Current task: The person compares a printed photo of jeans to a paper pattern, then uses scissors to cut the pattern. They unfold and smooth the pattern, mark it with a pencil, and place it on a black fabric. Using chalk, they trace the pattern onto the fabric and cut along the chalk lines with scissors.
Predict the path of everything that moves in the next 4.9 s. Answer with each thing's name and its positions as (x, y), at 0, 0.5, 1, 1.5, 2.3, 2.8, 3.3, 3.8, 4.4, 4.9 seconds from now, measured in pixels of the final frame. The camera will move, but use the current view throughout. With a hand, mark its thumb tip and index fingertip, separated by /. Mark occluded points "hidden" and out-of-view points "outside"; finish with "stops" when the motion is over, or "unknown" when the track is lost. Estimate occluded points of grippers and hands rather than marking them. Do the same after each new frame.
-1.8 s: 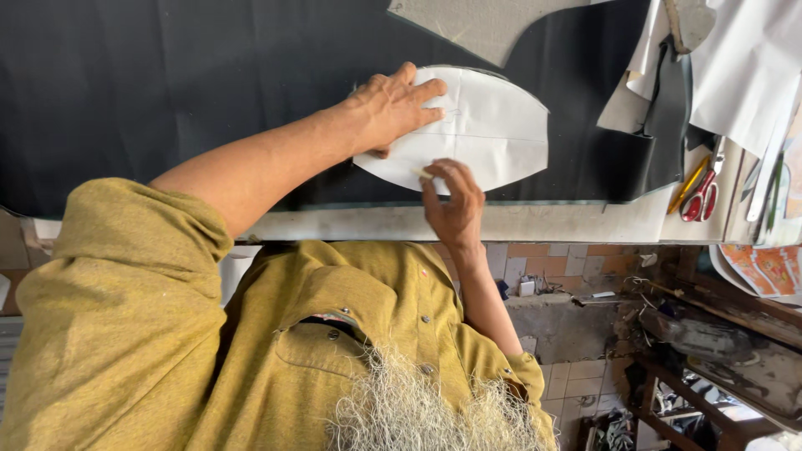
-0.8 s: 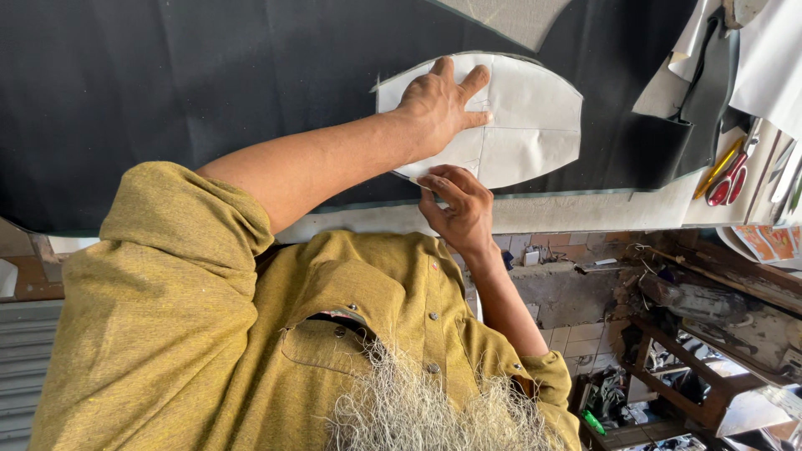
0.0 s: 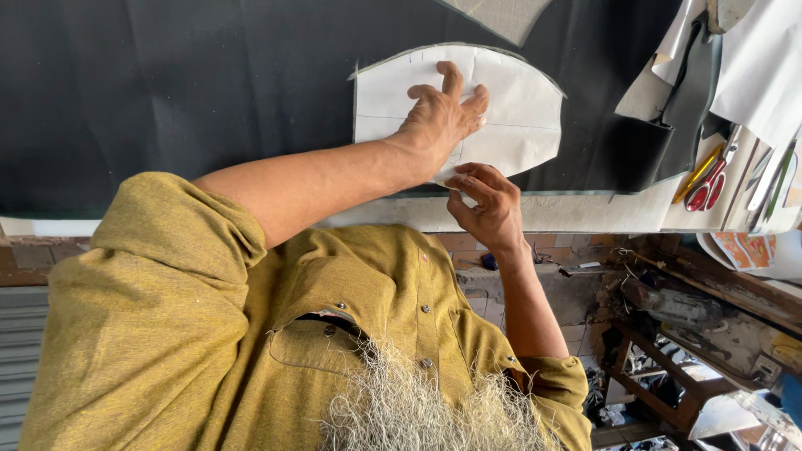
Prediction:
pale tailor's chalk: (442, 185) (434, 187) (456, 189) (458, 189) (503, 186) (526, 177) (542, 168) (569, 127) (567, 103) (565, 174)
left hand: (420, 137)/(481, 110) (382, 139)/(484, 134) (377, 139)/(488, 138) (378, 138)/(491, 139) (378, 140)/(495, 143) (377, 136)/(495, 145) (380, 137)/(496, 146) (434, 142)/(491, 143) (445, 129)/(527, 153) (435, 129)/(528, 150)
right hand: (454, 191)/(449, 179) (445, 194)/(442, 186) (467, 193)/(462, 189) (464, 186)/(462, 187) (507, 183)/(501, 181) (532, 176)/(526, 173) (555, 162)/(547, 164) (569, 135)/(581, 125) (566, 113)/(576, 101) (564, 177)/(575, 166)

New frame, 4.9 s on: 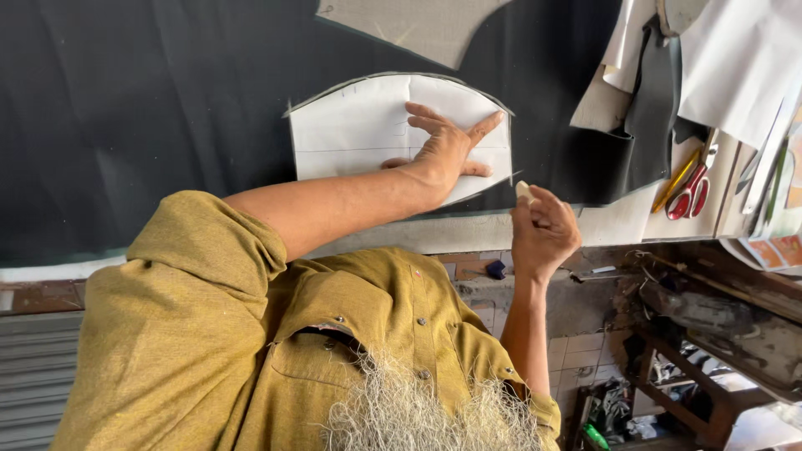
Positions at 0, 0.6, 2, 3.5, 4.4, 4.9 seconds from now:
white paper pattern: (402, 144) (402, 144) (411, 165) hidden hidden hidden
pale tailor's chalk: (523, 192) (518, 160) (366, 81) hidden hidden hidden
red-handled scissors: (695, 182) (695, 182) (695, 182) (695, 182) (672, 239) (535, 260)
left hand: (382, 156)/(485, 169) (386, 159)/(489, 171) (345, 178)/(342, 146) (421, 150)/(424, 140) (464, 159)/(479, 111) (466, 163)/(482, 114)
right hand: (523, 194)/(532, 183) (522, 168)/(528, 156) (367, 90)/(366, 67) (785, 43)/outside (622, 279)/(628, 284) (544, 294)/(520, 298)

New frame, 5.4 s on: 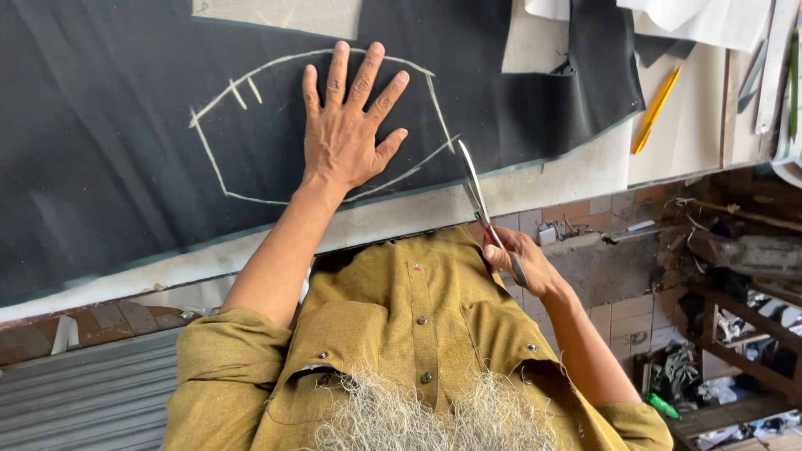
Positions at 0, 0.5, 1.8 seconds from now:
red-handled scissors: (482, 215) (478, 214) (457, 142)
right hand: (490, 256)/(493, 259) (476, 254)/(490, 269) (449, 175)/(465, 202)

